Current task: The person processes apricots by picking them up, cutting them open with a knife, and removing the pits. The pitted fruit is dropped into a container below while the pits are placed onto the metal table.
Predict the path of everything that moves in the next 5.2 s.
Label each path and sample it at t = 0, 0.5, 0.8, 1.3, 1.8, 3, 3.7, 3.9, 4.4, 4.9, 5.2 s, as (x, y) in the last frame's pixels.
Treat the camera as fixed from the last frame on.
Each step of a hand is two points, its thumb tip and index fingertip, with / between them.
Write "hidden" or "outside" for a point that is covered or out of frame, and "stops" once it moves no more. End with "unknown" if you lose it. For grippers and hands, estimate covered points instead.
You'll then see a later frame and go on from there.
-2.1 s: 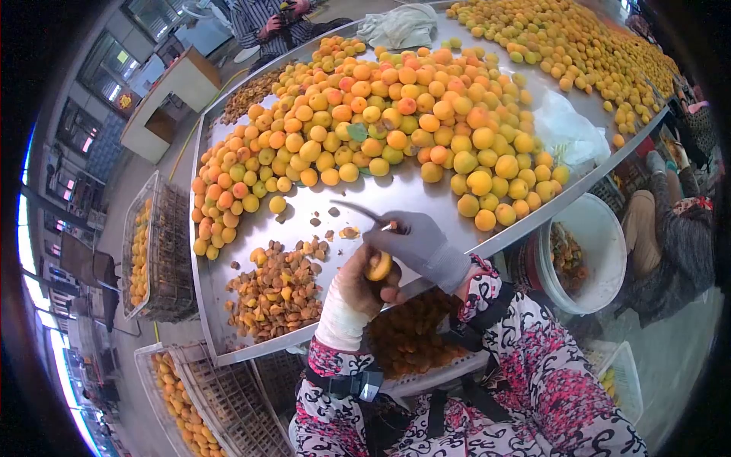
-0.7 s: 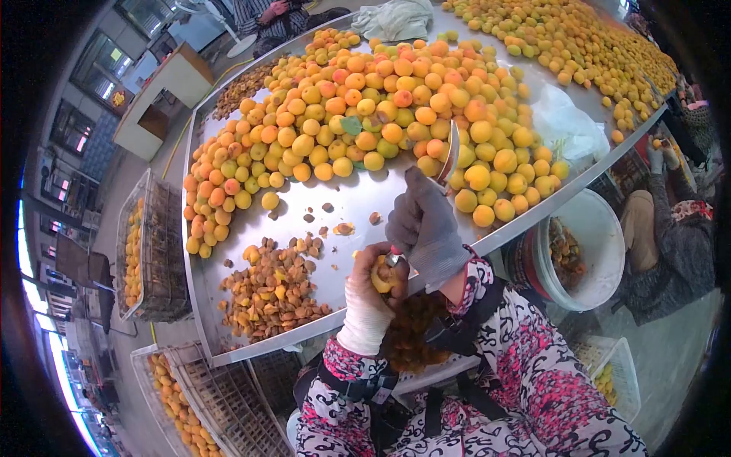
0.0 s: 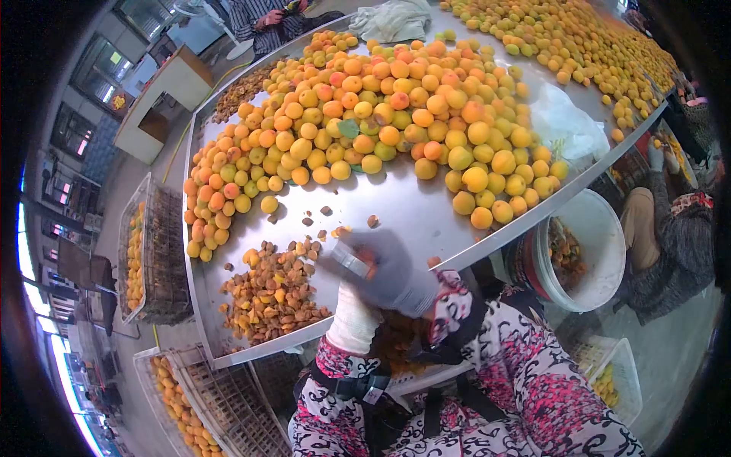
red-handled curved knife: (348, 258) (406, 197) (321, 319) (354, 268) (364, 227) (547, 147) (566, 143) (557, 140) (518, 124) (494, 145) (490, 111)
cut yellow apricot: (380, 282) (379, 284) (373, 257) hidden hidden hidden hidden hidden hidden hidden hidden
bunch of whole apricots: (495, 175) (495, 175) (495, 175) (495, 175) (495, 175) (495, 175) (510, 174) (508, 168) (488, 164) (476, 174) (468, 172)
left hand: (356, 256)/(373, 249) (364, 256)/(389, 257) (356, 251)/(370, 242) (341, 240)/(361, 241) (404, 315)/(411, 299) (412, 220)/(400, 191) (471, 198)/(454, 173) (474, 212)/(457, 174) (467, 201)/(439, 164) (449, 195)/(420, 165) (405, 180)/(382, 165)
right hand: (326, 266)/(334, 262) (366, 202)/(375, 228) (322, 279)/(334, 266) (364, 276)/(362, 254) (361, 246)/(368, 230) (536, 144)/(533, 153) (561, 143)/(566, 151) (553, 140)/(558, 147) (514, 125)/(519, 129) (494, 149)/(496, 146) (485, 118)/(488, 121)

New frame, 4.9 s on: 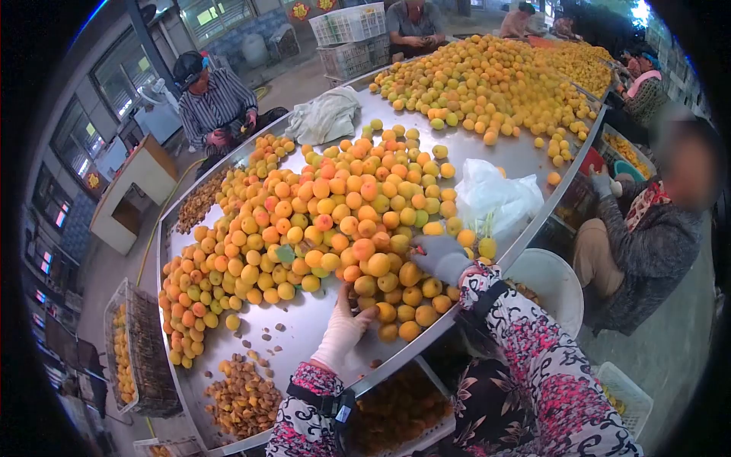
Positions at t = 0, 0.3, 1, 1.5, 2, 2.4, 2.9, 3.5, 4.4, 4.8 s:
red-handled curved knife: (415, 248) (406, 216) (368, 236) (343, 294) (350, 273) (333, 334) (347, 330) (306, 364) (306, 392) (306, 390)
orange blushed apricot: hidden hidden hidden hidden hidden (282, 337) (280, 326) (288, 387) (260, 390) (277, 379)
bunch of whole apricots: (397, 283) (390, 284) (372, 296) (360, 328) (349, 336) stops
left hand: (376, 307)/(349, 282) (338, 297)/(318, 285) (335, 288)/(324, 282) (346, 337)/(322, 315) (299, 362)/(288, 346) (286, 354)/(268, 337) (286, 327)/(276, 316) (267, 386)/(292, 372) (261, 399)/(265, 369) (255, 381)/(282, 364)
right hand: (413, 254)/(418, 247) (400, 227)/(407, 225) (362, 244)/(367, 237) (342, 303)/(341, 293) (338, 283)/(340, 292) (325, 341)/(326, 352) (337, 340)/(340, 347) (303, 374)/(310, 378) (305, 407)/(315, 402) (300, 402)/(307, 392)

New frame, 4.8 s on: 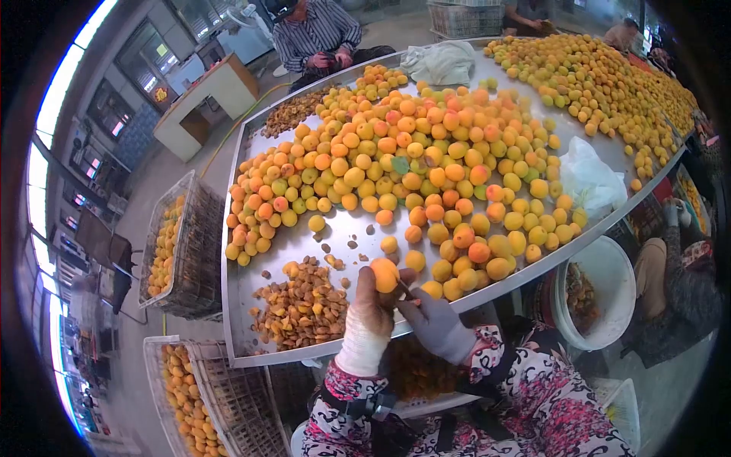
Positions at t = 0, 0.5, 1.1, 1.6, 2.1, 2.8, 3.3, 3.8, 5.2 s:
red-handled curved knife: (409, 295) (422, 298) (409, 294) (417, 299) (429, 297) (433, 299) (411, 328) (478, 241) (491, 221)
orange blushed apricot: (384, 275) (396, 276) (386, 275) (385, 281) (370, 278) (405, 309) (381, 301) (430, 305) hidden
left hand: (362, 271)/(390, 262) (373, 274)/(405, 271) (376, 275)/(390, 256) (388, 294)/(383, 260) (372, 287)/(364, 256) (409, 309)/(412, 292) (370, 289)/(383, 280) (418, 288)/(438, 288) (420, 285)/(409, 270)
right hand: (401, 306)/(405, 299) (413, 311)/(415, 304) (402, 306)/(401, 307) (409, 309)/(421, 308) (409, 311)/(419, 303) (408, 309)/(413, 296) (403, 338)/(406, 328) (448, 240)/(451, 250) (479, 218)/(475, 227)

